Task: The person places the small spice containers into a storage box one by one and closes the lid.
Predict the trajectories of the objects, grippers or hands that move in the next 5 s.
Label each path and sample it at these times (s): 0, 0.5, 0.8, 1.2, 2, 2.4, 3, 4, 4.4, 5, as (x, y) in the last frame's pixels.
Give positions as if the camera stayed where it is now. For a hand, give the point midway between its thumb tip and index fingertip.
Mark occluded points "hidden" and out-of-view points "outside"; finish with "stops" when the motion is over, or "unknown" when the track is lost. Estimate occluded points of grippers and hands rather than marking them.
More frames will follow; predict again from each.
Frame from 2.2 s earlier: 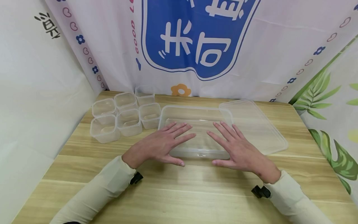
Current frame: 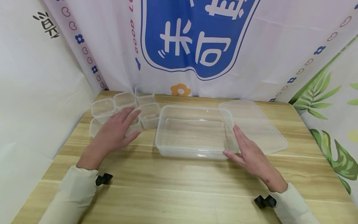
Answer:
left hand: (135, 121) (122, 120) (115, 121) (113, 123) (109, 123) (103, 121) (102, 122) (100, 127) stops

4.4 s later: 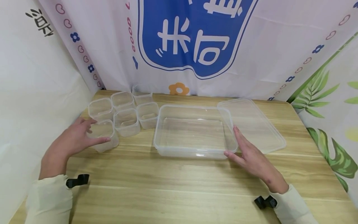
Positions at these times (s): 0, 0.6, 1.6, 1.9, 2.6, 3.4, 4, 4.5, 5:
small clear plastic container: (103, 136) (101, 135) (132, 132) (144, 128) (170, 126) (201, 130) (214, 134) (218, 138) (220, 139)
left hand: (98, 130) (98, 129) (130, 128) (143, 123) (168, 122) (199, 127) (212, 132) (215, 136) (216, 135)

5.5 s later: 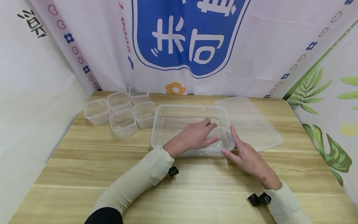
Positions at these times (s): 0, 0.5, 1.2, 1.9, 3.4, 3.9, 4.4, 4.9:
left hand: (213, 132) (211, 130) (174, 119) (133, 114) (118, 119) (118, 119) (116, 117) (113, 113)

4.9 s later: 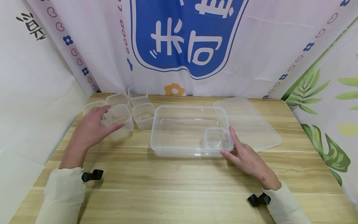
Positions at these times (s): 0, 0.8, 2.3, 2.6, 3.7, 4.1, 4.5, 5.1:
small clear plastic container: (118, 121) (127, 113) (176, 112) (186, 114) (203, 115) (208, 117) (211, 118) (213, 120)
left hand: (112, 115) (122, 108) (174, 107) (184, 108) (198, 111) (203, 112) (205, 114) (209, 117)

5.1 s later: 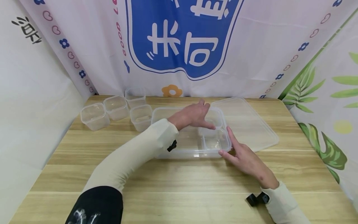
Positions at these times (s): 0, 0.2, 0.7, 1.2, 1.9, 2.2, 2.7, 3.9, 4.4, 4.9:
left hand: (207, 117) (207, 117) (208, 118) (209, 119) (208, 120) (209, 121) (200, 117) (132, 110) (103, 110) (93, 110)

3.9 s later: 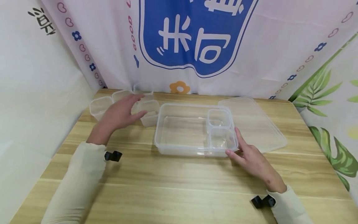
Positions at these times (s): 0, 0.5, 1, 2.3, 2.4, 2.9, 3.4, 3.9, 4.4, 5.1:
small clear plastic container: (101, 108) (101, 108) (104, 109) (103, 109) (103, 109) (104, 110) (104, 111) (108, 114) (121, 110) (147, 109)
left hand: (140, 104) (112, 104) (102, 102) (96, 104) (96, 104) (95, 104) (96, 105) (104, 110) (116, 106) (141, 106)

